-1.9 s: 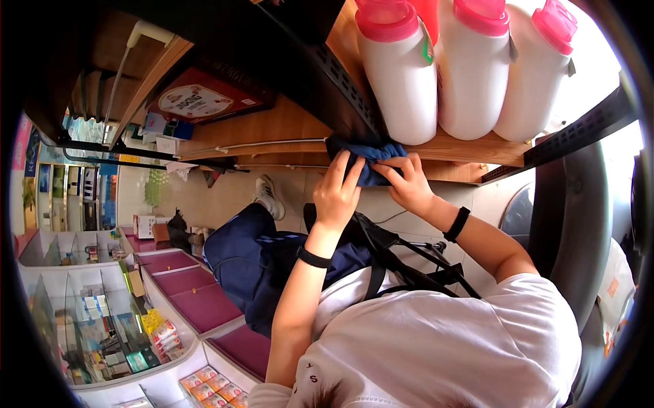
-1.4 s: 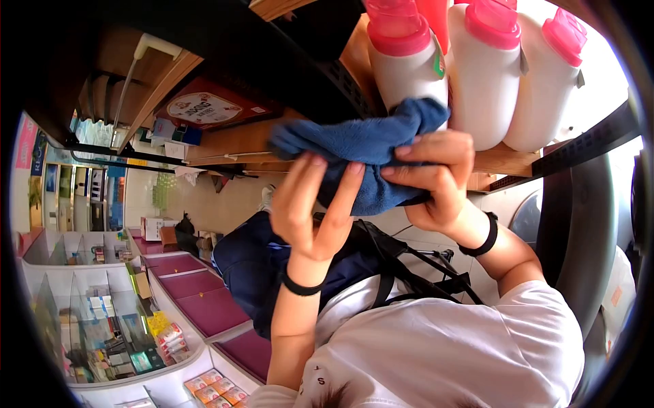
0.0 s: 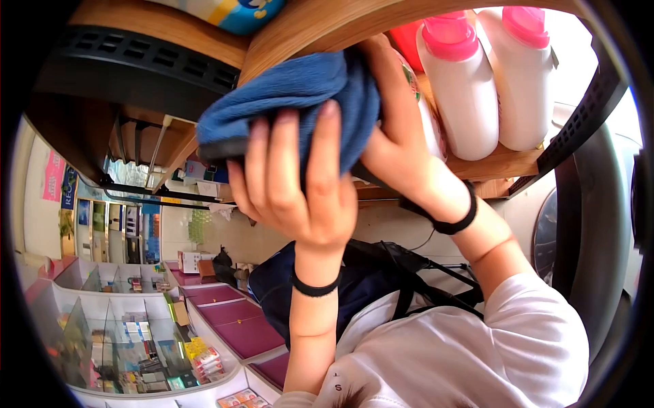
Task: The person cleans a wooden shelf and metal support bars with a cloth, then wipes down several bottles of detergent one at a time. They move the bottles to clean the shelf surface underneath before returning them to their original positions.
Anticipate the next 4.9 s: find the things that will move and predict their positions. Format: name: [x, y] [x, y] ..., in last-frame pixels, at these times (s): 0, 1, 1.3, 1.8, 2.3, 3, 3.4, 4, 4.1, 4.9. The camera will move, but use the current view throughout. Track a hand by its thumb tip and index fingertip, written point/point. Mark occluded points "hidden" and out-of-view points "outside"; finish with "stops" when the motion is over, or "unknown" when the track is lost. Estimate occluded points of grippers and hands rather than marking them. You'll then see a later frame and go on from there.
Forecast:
blue cleaning cloth: [294, 107] [324, 125] [327, 153] [284, 140] [324, 160] outside outside outside hidden outside
left hand: [314, 140]/[319, 108] [340, 161]/[321, 143] [340, 178]/[333, 173] [316, 156]/[287, 165] [322, 183]/[319, 175] [491, 33]/outside [355, 42]/[325, 6] [357, 106]/outside unknown
right hand: [353, 102]/[342, 29] [380, 138]/[343, 68] [363, 166]/[333, 126] [320, 167]/[285, 121] [375, 179]/[339, 136] unknown

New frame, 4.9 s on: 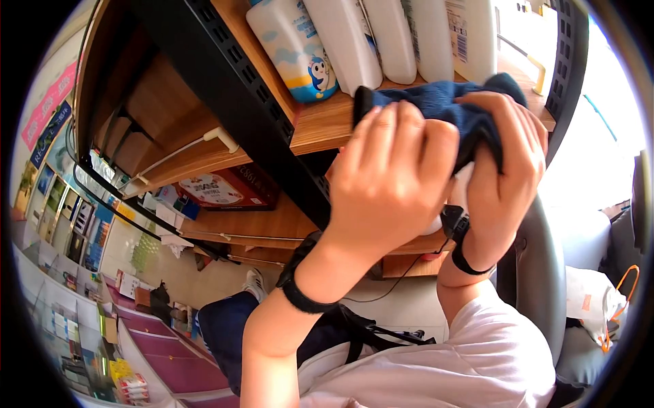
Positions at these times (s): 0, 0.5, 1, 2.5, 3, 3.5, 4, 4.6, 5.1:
blue cleaning cloth: [448, 117] [326, 133] [487, 119] [379, 225] [387, 247] [381, 176] [370, 159] [370, 169] [376, 179]
left hand: [451, 154]/[428, 118] [339, 174]/[314, 144] [467, 169]/[474, 122] [370, 245]/[378, 233] [378, 263]/[382, 253] [379, 199]/[380, 182] [373, 174]/[363, 158] [373, 190]/[368, 180] [370, 200]/[375, 196]
right hand: [484, 140]/[478, 103] [357, 144]/[345, 117] [530, 130]/[523, 89] [380, 237]/[392, 221] [387, 256]/[395, 242] [394, 182]/[398, 155] [383, 163]/[379, 131] [382, 176]/[385, 152] [376, 198]/[394, 181]

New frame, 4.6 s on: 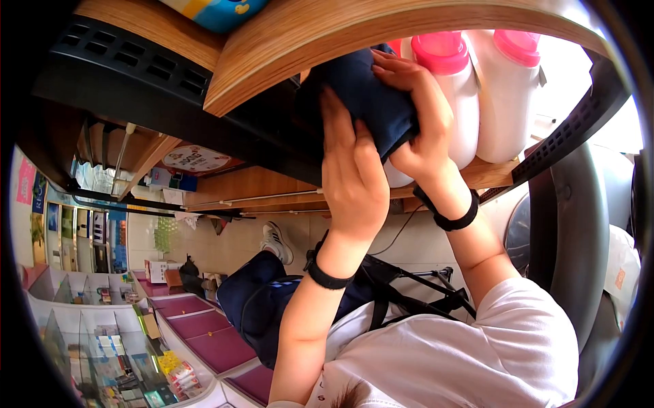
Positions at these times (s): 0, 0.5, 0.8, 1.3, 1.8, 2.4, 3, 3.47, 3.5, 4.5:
blue cleaning cloth: [363, 100] [376, 114] [387, 120] [402, 172] [416, 150] [381, 90] [364, 114] [377, 145] [381, 147] [369, 93]
left hand: [373, 132]/[363, 117] [371, 146]/[378, 141] [383, 148]/[389, 144] [400, 191]/[400, 196] [417, 185]/[408, 185] [355, 91]/[345, 66] [375, 133]/[363, 128] [384, 164]/[378, 170] [385, 168]/[379, 173] [366, 109]/[330, 65]
right hand: [384, 108]/[383, 72] [381, 138]/[403, 113] [392, 149]/[415, 130] [396, 187]/[420, 173] [424, 170]/[450, 151] [402, 94]/[382, 41] [386, 136]/[390, 100] [389, 163]/[403, 140] [390, 167]/[405, 145] [369, 79]/[359, 33]

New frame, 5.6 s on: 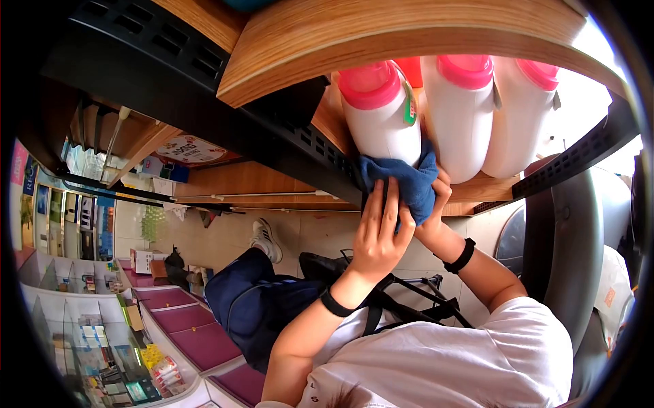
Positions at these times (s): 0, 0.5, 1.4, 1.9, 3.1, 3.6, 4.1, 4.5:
blue cleaning cloth: [404, 182] [414, 202] [350, 186] [356, 198] [342, 186] [367, 165] [361, 177] [336, 186]
left hand: [401, 209]/[397, 204] [409, 227]/[409, 220] [334, 208]/[334, 195] [334, 219]/[344, 205] [335, 229]/[326, 215] [328, 227]/[319, 216] stops
right hand: [396, 194]/[429, 172] [408, 205]/[428, 189] [337, 191]/[348, 142] [361, 205]/[365, 158] [356, 202]/[369, 157] [407, 166]/[375, 151] [409, 166]/[389, 144] [345, 195]/[371, 161]

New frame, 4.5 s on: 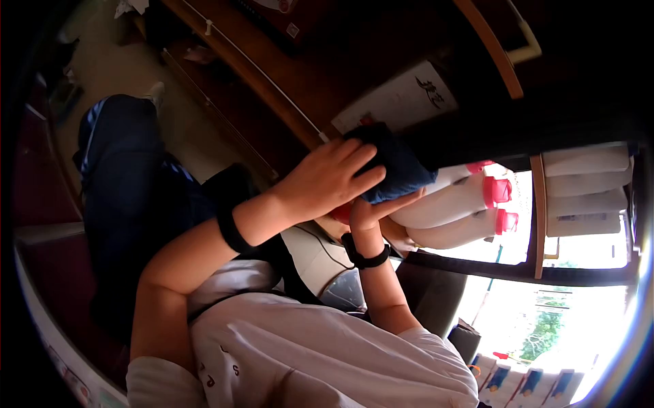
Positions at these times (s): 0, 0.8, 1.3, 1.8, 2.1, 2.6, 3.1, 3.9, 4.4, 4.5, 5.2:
blue cleaning cloth: [393, 165] [446, 142] [389, 162] [347, 171] [373, 173] [438, 144] [389, 162] [377, 173] [412, 139] [399, 148] [366, 172]
left hand: [357, 185]/[378, 170] [395, 166]/[423, 153] [366, 175]/[364, 165] [331, 181]/[335, 161] [356, 174]/[353, 161] [419, 165]/[427, 111] [371, 166]/[373, 126] [360, 166]/[365, 146] [403, 175]/[420, 155] [390, 180]/[408, 159] [348, 186]/[352, 170]
right hand: [367, 168]/[422, 177] [445, 166]/[474, 154] [390, 183]/[414, 171] [342, 188]/[367, 182] [376, 196]/[402, 185] [434, 168]/[455, 173] [381, 174]/[405, 179] [378, 188]/[391, 189] [418, 171]/[435, 168] [400, 172]/[419, 170] [362, 191]/[379, 184]

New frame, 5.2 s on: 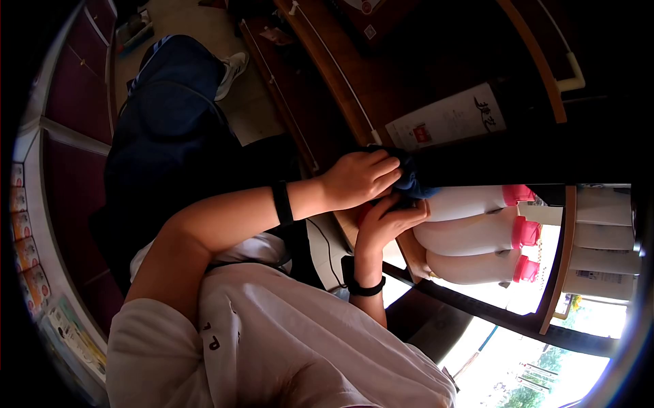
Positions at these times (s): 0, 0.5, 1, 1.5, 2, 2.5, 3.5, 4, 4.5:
blue cleaning cloth: [407, 176] [381, 187] [347, 186] [367, 103] [378, 109] [394, 143] [387, 146] [349, 184] [480, 169]
left hand: [386, 185]/[394, 170] [361, 191]/[363, 176] [330, 185]/[328, 175] [354, 107]/[354, 86] [368, 110]/[379, 95] [383, 133]/[396, 128] [365, 153]/[386, 149] [344, 169]/[357, 167] [447, 167]/[480, 134]
right hand: [398, 194]/[417, 193] [374, 196]/[392, 196] [343, 196]/[351, 186] [363, 118]/[381, 104] [351, 137]/[378, 110] [383, 167]/[389, 152] [377, 180]/[379, 169] [347, 196]/[374, 178] [472, 183]/[508, 191]

